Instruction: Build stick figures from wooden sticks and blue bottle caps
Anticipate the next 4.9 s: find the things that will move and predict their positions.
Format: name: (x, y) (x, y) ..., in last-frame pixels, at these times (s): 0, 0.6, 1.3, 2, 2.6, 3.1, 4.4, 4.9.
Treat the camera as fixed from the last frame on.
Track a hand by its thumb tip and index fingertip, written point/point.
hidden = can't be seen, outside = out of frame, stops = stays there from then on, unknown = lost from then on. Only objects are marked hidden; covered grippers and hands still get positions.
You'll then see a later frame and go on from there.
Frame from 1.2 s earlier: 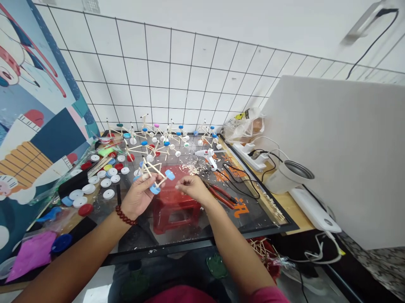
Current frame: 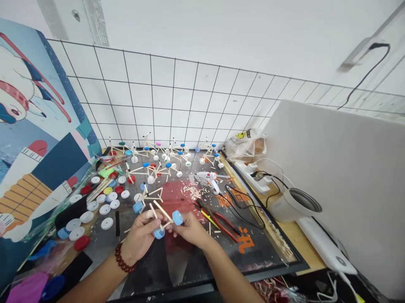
V-shaped stick frame with two blue cap wheels: (163, 220) (164, 235) (176, 212) (173, 213) (175, 218) (173, 219) (174, 216) (170, 215)
triangular stick frame with handlebar and one blue wheel: (147, 197) (147, 197) (147, 197) (147, 197) (147, 197) (147, 197) (153, 209) (153, 208)
left hand: (162, 220)/(163, 220) (164, 233)/(164, 235) (178, 209)/(180, 211) (173, 210)/(176, 213) (168, 211)/(166, 221) (165, 213)/(167, 217) (156, 206)/(157, 210) (155, 205)/(156, 207)
right hand: (166, 225)/(168, 233) (179, 211)/(172, 209) (177, 213)/(180, 209) (172, 227)/(177, 211) (174, 225)/(173, 212) (175, 217)/(171, 217) (176, 212)/(172, 213) (166, 221)/(171, 217)

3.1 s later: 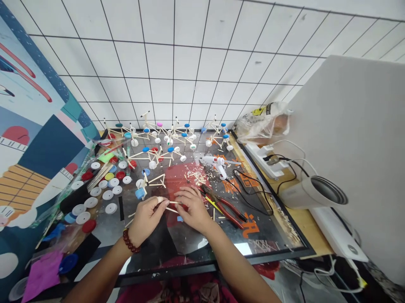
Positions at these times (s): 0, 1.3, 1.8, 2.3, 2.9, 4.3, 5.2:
V-shaped stick frame with two blue cap wheels: (176, 208) (177, 204) (173, 203) (178, 201) (187, 206) (183, 211) (183, 210)
triangular stick frame with handlebar and one blue wheel: (150, 183) (155, 198) stops
white hot glue gun: (215, 162) (215, 162) (215, 162) (215, 162) (215, 162) (217, 186) (219, 188)
left hand: (167, 203)/(169, 206) (157, 196)/(159, 199) (156, 195)/(158, 196) (143, 209)/(144, 182) (189, 213)/(187, 199) (183, 204)/(188, 211) (183, 205)/(189, 211)
right hand: (177, 205)/(174, 205) (179, 200)/(175, 201) (168, 209)/(174, 205) (180, 206)/(180, 209) (200, 204)/(196, 200) (218, 191)/(215, 192) (221, 193)/(215, 188)

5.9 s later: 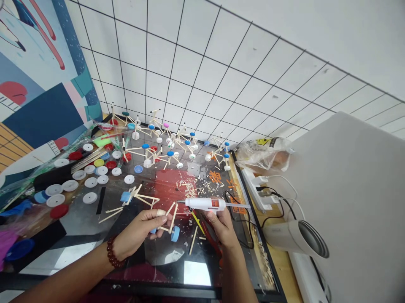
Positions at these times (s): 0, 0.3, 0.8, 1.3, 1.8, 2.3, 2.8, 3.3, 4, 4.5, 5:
V-shaped stick frame with two blue cap wheels: (168, 221) (169, 222) (170, 224) (170, 222) (169, 221) (169, 220) (169, 220) (169, 222) (170, 212) (172, 212) (165, 205)
white hot glue gun: (206, 205) (208, 206) (206, 206) (208, 206) (211, 207) (209, 207) (214, 197) (215, 176) (213, 179) stops
left hand: (170, 216)/(173, 224) (170, 218)/(173, 226) (171, 221)/(174, 227) (170, 219)/(173, 226) (172, 217)/(173, 225) (170, 217)/(172, 224) (171, 217)/(172, 225) (170, 219)/(174, 225) (168, 218)/(173, 212) (161, 236)/(167, 214) (139, 199)/(139, 174)
right hand: (208, 212)/(204, 204) (209, 213)/(206, 203) (208, 213)/(205, 204) (209, 213)/(205, 205) (211, 214)/(209, 203) (211, 214)/(209, 204) (213, 203)/(211, 195) (210, 178)/(211, 174) (176, 214)/(176, 211) (176, 208)/(173, 209) (163, 208)/(160, 208)

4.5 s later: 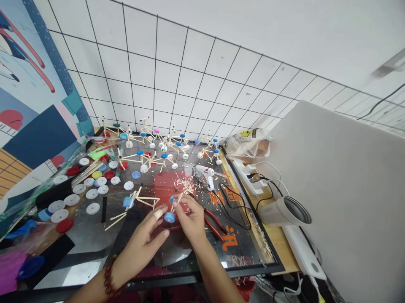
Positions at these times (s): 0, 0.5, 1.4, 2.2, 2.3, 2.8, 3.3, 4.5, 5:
V-shaped stick frame with two blue cap wheels: (173, 208) (166, 204) (165, 204) (164, 205) (164, 206) (166, 208) stops
left hand: (166, 230)/(169, 210) (142, 201)/(138, 179) (147, 201)/(146, 203) (148, 202)/(148, 202) (149, 203)/(148, 203) (146, 203)/(147, 204) stops
right hand: (176, 203)/(174, 205) (165, 206)/(162, 207) (164, 207)/(160, 206) (164, 207)/(158, 208) (163, 209)/(158, 209) (165, 205)/(163, 204) (165, 203)/(159, 207) (160, 212)/(162, 213) (159, 211)/(162, 211)

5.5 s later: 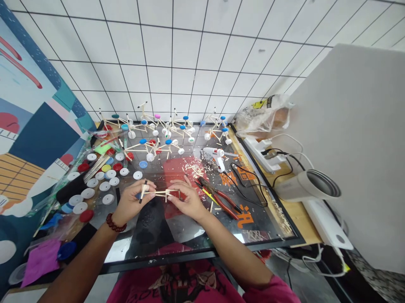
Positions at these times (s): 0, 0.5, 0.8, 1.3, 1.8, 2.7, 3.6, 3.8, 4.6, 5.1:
white hot glue gun: (215, 154) (215, 154) (215, 154) (215, 154) (215, 154) (215, 154) (214, 153) (217, 151) (189, 182) (186, 182)
left hand: (155, 192)/(156, 194) (155, 192)/(156, 194) (155, 192)/(155, 194) (155, 195)/(155, 181) (154, 192)/(154, 189) (154, 191)/(154, 192) stops
right hand: (168, 197)/(167, 192) (169, 197)/(168, 192) (169, 197)/(168, 192) (169, 197)/(168, 192) (168, 198)/(168, 192) (168, 201)/(169, 185) (212, 158)/(213, 158) (215, 155)/(214, 154) (193, 188)/(191, 187) (190, 188)/(190, 188)

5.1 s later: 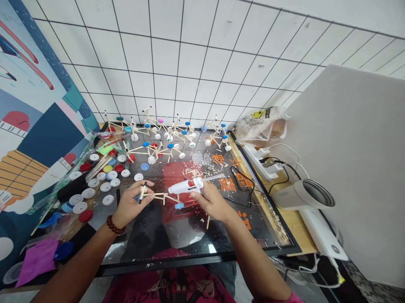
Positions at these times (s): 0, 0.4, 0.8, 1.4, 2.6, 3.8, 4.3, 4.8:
white hot glue gun: (187, 186) (190, 186) (189, 186) (185, 188) (189, 187) (190, 189) (214, 165) (217, 165)
right hand: (190, 192)/(190, 192) (193, 191)/(193, 192) (193, 192)/(189, 192) (188, 193)/(188, 196) (193, 193)/(192, 193) (195, 194)/(194, 193) (210, 172)/(209, 167) (215, 179)/(221, 172)

